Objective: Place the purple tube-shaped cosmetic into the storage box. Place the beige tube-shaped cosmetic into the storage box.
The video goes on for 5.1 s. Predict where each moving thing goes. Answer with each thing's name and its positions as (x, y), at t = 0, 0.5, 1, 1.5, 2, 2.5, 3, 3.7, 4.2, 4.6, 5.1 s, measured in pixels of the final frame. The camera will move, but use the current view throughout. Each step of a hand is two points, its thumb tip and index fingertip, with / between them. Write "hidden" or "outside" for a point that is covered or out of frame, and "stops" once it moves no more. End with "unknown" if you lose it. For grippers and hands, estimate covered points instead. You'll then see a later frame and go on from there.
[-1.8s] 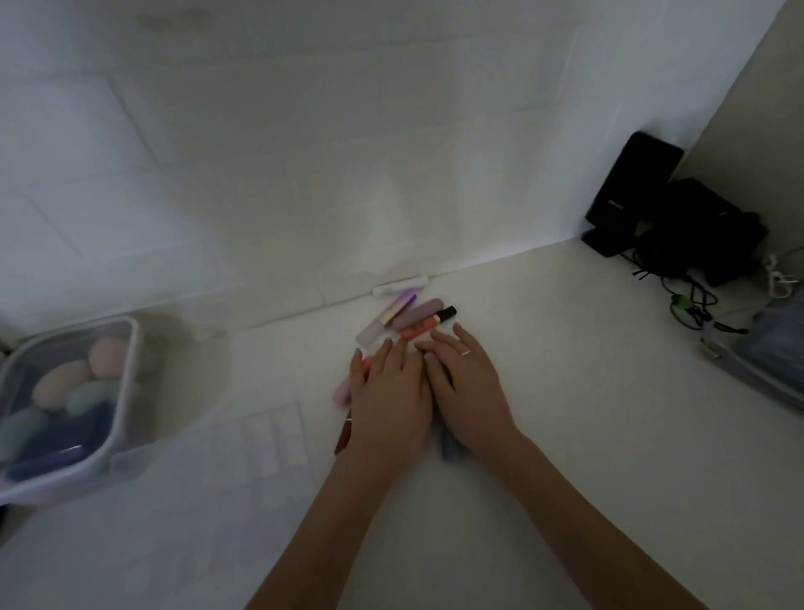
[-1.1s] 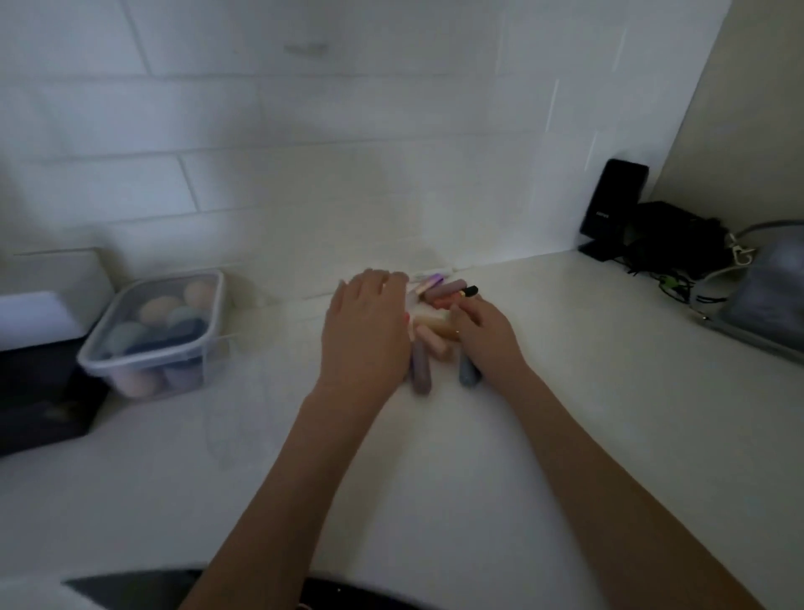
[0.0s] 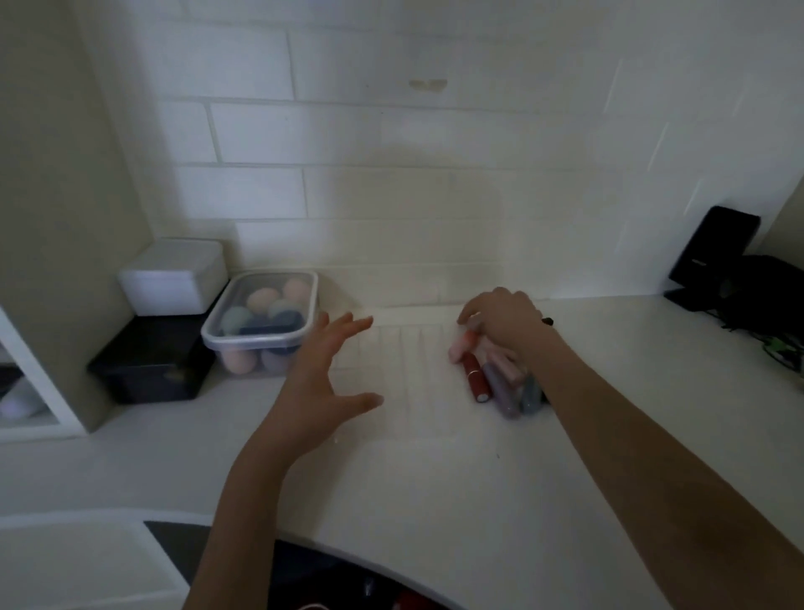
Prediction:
purple-capped cosmetic tube: hidden (409, 259) (339, 278) (372, 307) (347, 282) (330, 306) stops
beige cosmetic tube: (520, 354) (520, 354) (520, 354) (520, 354) (520, 354) (520, 354) (520, 354) (520, 354) (499, 341) (453, 302) (375, 313)
left hand: (379, 395)/(370, 318) (381, 323)/(366, 287) (337, 274)/(344, 266) (365, 289)/(364, 266) (302, 306)/(313, 280) (325, 330)/(321, 295) (348, 335)/(339, 304) (343, 338)/(300, 295) (338, 345)/(319, 305) (421, 349)/(411, 308) (360, 324)/(344, 291)
right hand: (475, 317)/(462, 322) (446, 241)/(449, 236) (369, 303)/(371, 280) (370, 300)/(359, 244) (351, 286)/(362, 251) (340, 312)/(333, 287) (460, 279)/(430, 258) (492, 346)/(493, 337) (486, 339)/(482, 335) (445, 276)/(444, 270) (385, 302)/(399, 301)

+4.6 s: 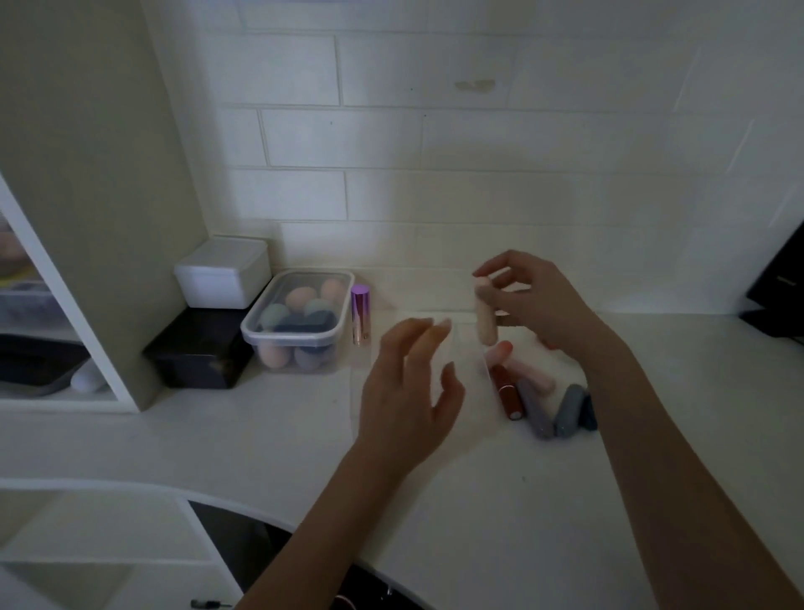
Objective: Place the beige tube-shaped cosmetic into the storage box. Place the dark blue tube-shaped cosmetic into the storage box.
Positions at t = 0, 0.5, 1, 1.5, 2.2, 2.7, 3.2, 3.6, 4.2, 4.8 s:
beige cosmetic tube: (485, 313) (400, 321) (413, 291) (385, 331) stops
dark blue cosmetic tube: (589, 413) (589, 413) (589, 413) (589, 413) (589, 413) (611, 415) (553, 335) (499, 321) (495, 314) (436, 296)
left hand: (447, 360)/(438, 318) (385, 331)/(372, 296) (354, 331)/(363, 315) (375, 339)/(376, 320) (560, 409)/(533, 409) (584, 446)/(591, 406) (572, 388)/(556, 357) (510, 339)/(481, 313) (492, 347)/(490, 322) (431, 340)/(431, 323)
right hand: (479, 285)/(479, 278) (413, 309)/(427, 309) (412, 294)/(401, 260) (386, 319)/(384, 309) (583, 328)/(569, 315) (582, 385)/(586, 386) (536, 312)/(530, 309) (509, 287)/(501, 299) (501, 282)/(484, 281) (450, 287)/(453, 276)

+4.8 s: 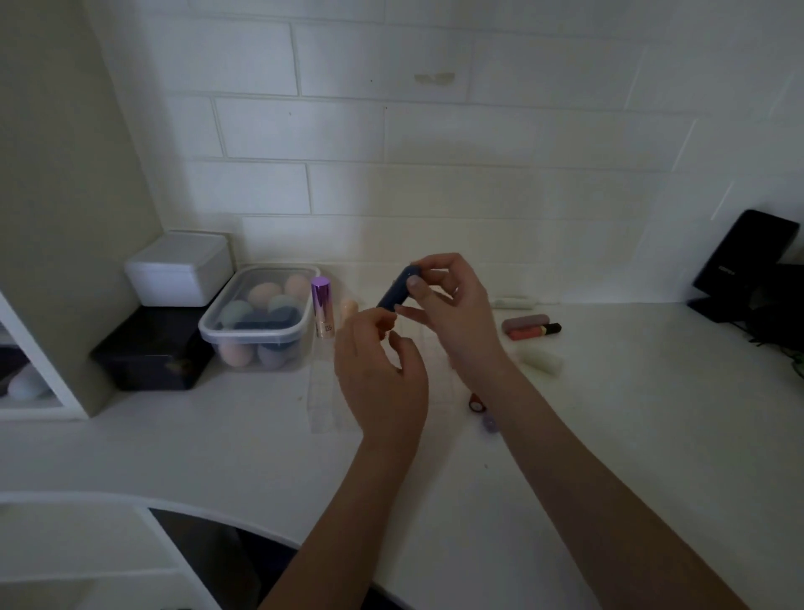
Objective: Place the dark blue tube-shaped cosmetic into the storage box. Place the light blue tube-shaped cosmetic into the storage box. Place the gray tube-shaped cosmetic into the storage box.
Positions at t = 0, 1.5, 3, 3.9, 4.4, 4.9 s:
dark blue cosmetic tube: (398, 289) (372, 325) stops
light blue cosmetic tube: hidden (538, 409) (391, 318) (394, 324) stops
gray-lavender cosmetic tube: (490, 423) hidden hidden hidden (475, 317) (432, 296)
left hand: (394, 334)/(393, 317) (513, 420)/(512, 395) (417, 356)/(423, 349) (513, 432)/(507, 416) (472, 362)/(475, 337) (404, 356)/(401, 339)
right hand: (413, 281)/(416, 269) (513, 383)/(508, 375) (408, 316)/(386, 297) (500, 376)/(503, 375) (477, 302)/(465, 291) (444, 285)/(445, 271)

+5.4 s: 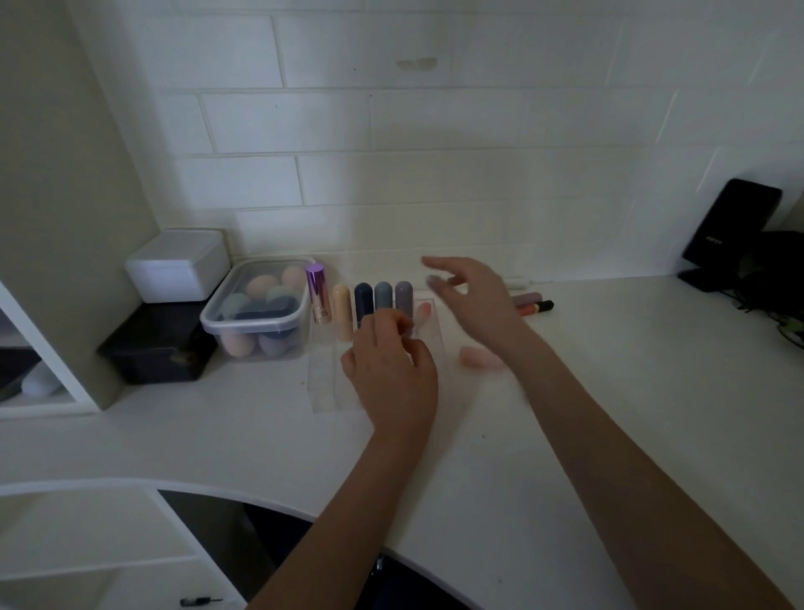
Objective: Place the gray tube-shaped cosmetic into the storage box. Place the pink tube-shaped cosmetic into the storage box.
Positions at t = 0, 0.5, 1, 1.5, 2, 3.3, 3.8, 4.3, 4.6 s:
mauve pink cosmetic tube: (526, 299) (526, 299) (526, 299) (519, 300) (480, 278) (451, 269) (425, 306) stops
pale pink cosmetic tube: (480, 358) (480, 358) (480, 358) (480, 358) (480, 358) (480, 358) (480, 358) (550, 415) (542, 404)
left hand: (404, 345)/(408, 330) (489, 375)/(495, 358) (488, 404)/(512, 393) (506, 380)/(512, 379) (464, 342)/(455, 314) (389, 313)/(392, 312) (397, 320)/(398, 303) (554, 431)/(549, 368) (522, 406)/(525, 374)
right hand: (429, 275)/(423, 256) (512, 304)/(516, 293) (530, 298)/(509, 290) (495, 298)/(510, 299) (472, 265)/(451, 252) (439, 285)/(455, 271) (424, 287)/(422, 267) (503, 291)/(480, 292) (524, 361)/(525, 347)

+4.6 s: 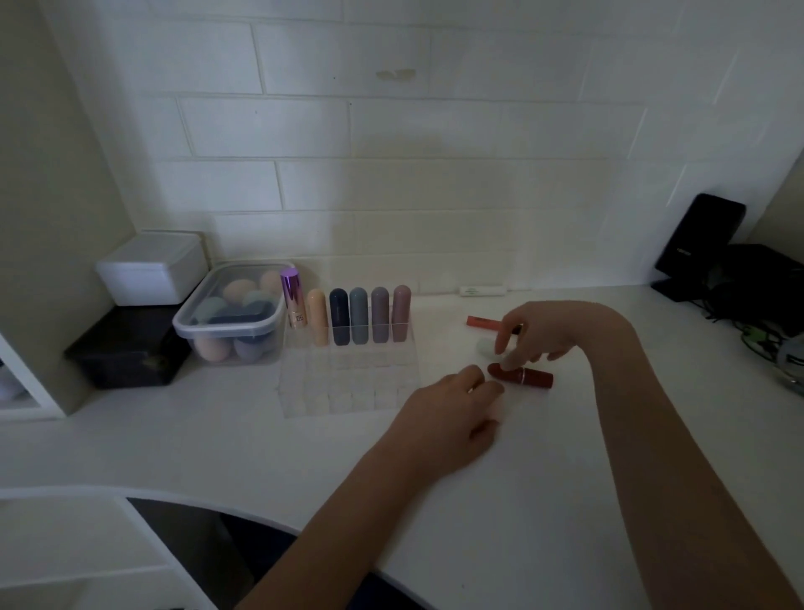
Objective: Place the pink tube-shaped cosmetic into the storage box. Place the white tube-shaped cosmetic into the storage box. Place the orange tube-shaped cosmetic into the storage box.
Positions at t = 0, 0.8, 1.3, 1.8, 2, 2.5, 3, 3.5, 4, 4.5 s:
slim white cosmetic tube: (482, 291) (482, 291) (482, 291) (476, 291) (469, 296) (407, 266) (325, 297) (289, 303) (292, 327) (292, 327)
pale pink cosmetic tube: (497, 411) (472, 381) (421, 353) (420, 329) (417, 327) (338, 335) (240, 347) (179, 356) hidden hidden
left hand: (493, 412)/(497, 380) (466, 356)/(459, 361) (424, 333)/(414, 349) (420, 334)/(410, 344) (418, 324)/(412, 350) (369, 299)/(355, 275) (311, 318)/(309, 302) (237, 335)/(253, 363) (269, 337)/(283, 354) (439, 349)/(427, 374)
right hand: (498, 367)/(499, 354) (485, 353)/(486, 346) (498, 316)/(493, 299) (482, 299)/(470, 284) (463, 300)/(461, 295) (399, 277)/(388, 242) (335, 299)/(320, 263) (298, 296)/(302, 282) (362, 270)/(341, 251) (490, 325)/(488, 311)

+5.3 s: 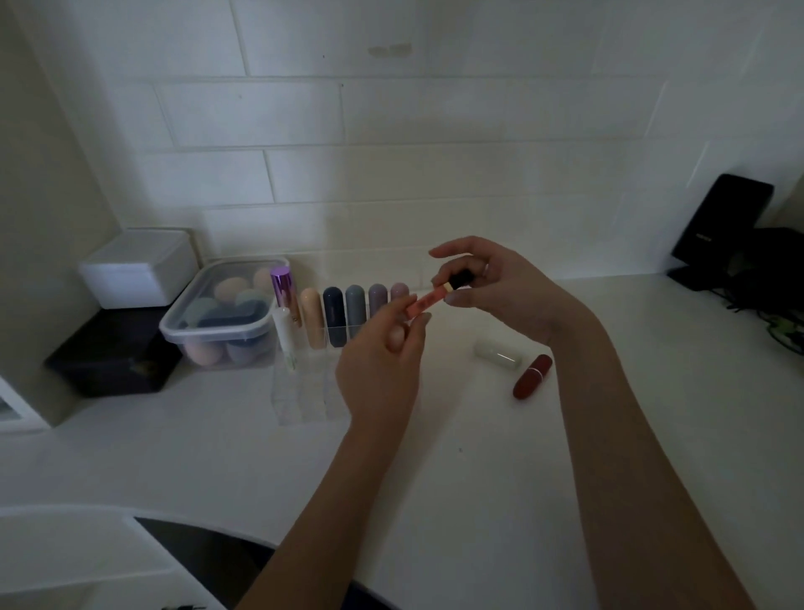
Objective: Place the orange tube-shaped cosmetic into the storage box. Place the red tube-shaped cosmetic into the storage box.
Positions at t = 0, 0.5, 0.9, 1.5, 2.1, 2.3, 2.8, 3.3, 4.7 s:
orange lip gloss with black cap: (438, 293) (418, 275) (398, 268) (298, 314) (292, 334) stops
pink cosmetic tube with red end: hidden hidden hidden hidden hidden hidden hidden (425, 262) (370, 334)
pale pink cosmetic tube: (397, 336) hidden hidden hidden hidden hidden hidden (261, 341) (335, 354)
left hand: (421, 307)/(414, 290) (400, 310)/(416, 328) (362, 310)/(379, 344) (255, 332)/(283, 365) (266, 331)/(280, 369) (266, 336)/(274, 373) (267, 331)/(282, 365) (261, 336)/(265, 330) (356, 341)/(349, 346)
right hand: (447, 302)/(432, 258) (417, 255)/(407, 240) (396, 244)/(394, 232) (293, 300)/(307, 283) (307, 295)/(321, 291) (434, 216)/(433, 221) (396, 324)/(391, 323) (414, 245)/(423, 228) (378, 302)/(379, 299)

